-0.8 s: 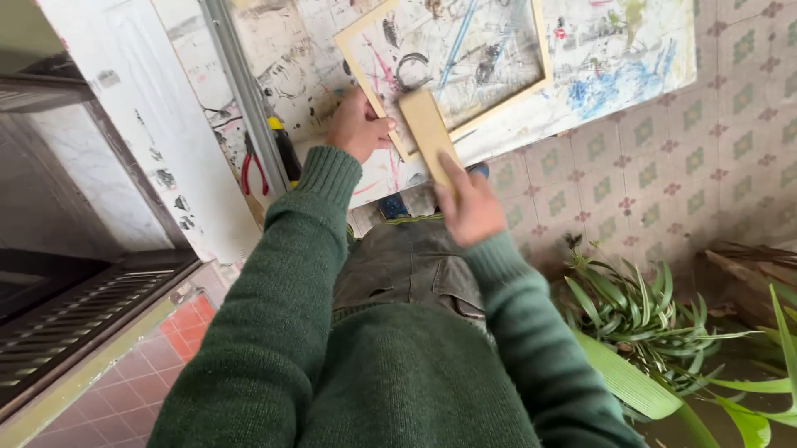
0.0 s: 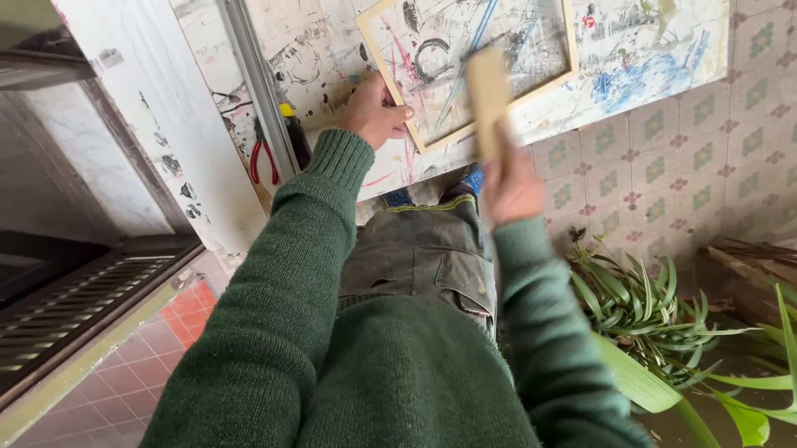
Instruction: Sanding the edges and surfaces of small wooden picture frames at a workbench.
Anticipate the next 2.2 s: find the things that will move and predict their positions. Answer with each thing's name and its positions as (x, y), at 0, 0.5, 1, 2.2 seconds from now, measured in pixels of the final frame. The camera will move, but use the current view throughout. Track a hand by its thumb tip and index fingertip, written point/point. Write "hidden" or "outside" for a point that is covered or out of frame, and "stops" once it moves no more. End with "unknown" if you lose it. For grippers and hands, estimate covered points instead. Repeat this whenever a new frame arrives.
wooden sanding block: (489, 102) (536, 90) (502, 86) (554, 76)
right hand: (495, 158)/(506, 126) (532, 147)/(544, 114) (510, 143)/(518, 109) (575, 137)/(578, 96)

